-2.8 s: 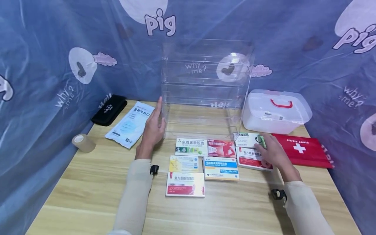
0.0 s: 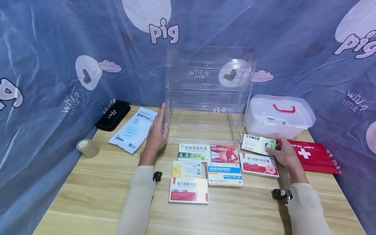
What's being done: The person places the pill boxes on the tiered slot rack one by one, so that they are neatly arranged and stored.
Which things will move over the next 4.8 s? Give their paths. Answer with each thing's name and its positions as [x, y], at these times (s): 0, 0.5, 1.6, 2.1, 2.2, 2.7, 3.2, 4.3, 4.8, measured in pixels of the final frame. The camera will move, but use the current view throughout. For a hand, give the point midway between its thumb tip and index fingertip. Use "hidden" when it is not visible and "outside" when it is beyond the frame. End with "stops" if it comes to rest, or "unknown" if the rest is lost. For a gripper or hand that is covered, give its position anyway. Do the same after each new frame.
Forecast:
white and green pill box: [258, 145] [268, 135] [235, 49] [214, 43] [210, 49] [194, 55] [185, 55] stops
right hand: [275, 144] [289, 135] [260, 46] [235, 38] [231, 43] [215, 48] [208, 48] [209, 58] [212, 69]

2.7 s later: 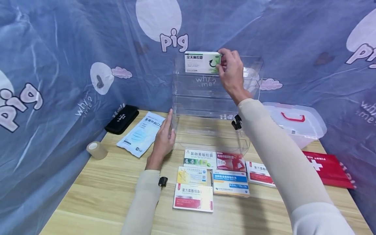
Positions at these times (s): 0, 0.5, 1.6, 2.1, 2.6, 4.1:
white and green pill box: [203, 63] [194, 63] stops
right hand: [223, 57] [216, 56] [217, 66] [219, 76] [225, 98] [273, 174]

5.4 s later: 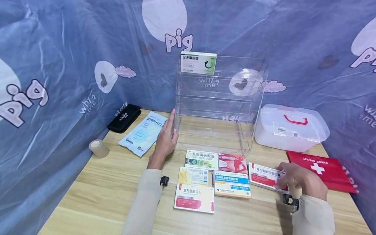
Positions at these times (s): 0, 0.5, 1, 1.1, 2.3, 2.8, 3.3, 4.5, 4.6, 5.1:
white and red pill box with a pink circle: hidden hidden [268, 175] [268, 176] [274, 163] [274, 159] [278, 137] [273, 49] [267, 48] [248, 53]

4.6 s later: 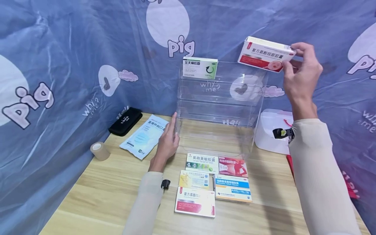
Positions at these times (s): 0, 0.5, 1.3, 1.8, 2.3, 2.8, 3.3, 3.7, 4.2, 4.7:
white and red pill box with a pink circle: [267, 55] [249, 59] [236, 69] stops
right hand: [295, 51] [273, 51] [259, 62] [259, 62] [263, 63] [274, 73] [277, 102] [263, 138] [259, 159] [253, 165]

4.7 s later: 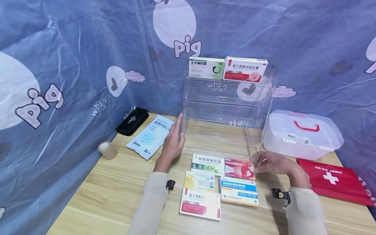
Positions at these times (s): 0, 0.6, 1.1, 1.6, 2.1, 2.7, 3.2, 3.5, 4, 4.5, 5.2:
red pill box: [240, 169] [239, 169] [239, 169] [239, 168] [239, 170] [238, 169] [238, 172] [239, 171] [244, 175] [253, 159] [270, 108]
right hand: [261, 168] [259, 173] [257, 176] [255, 173] [254, 175] [252, 175] [252, 175] [253, 177] [263, 173] [274, 160] [295, 107]

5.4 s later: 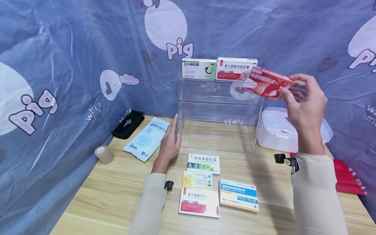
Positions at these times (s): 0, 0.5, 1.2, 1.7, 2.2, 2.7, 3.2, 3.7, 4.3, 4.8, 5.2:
red pill box: [267, 83] [258, 61] [252, 67] [239, 69] [207, 87] [197, 90] stops
right hand: [291, 81] [282, 57] [274, 57] [259, 62] [224, 80] [213, 85] [212, 83] [215, 83] [226, 91] [224, 113] [220, 137]

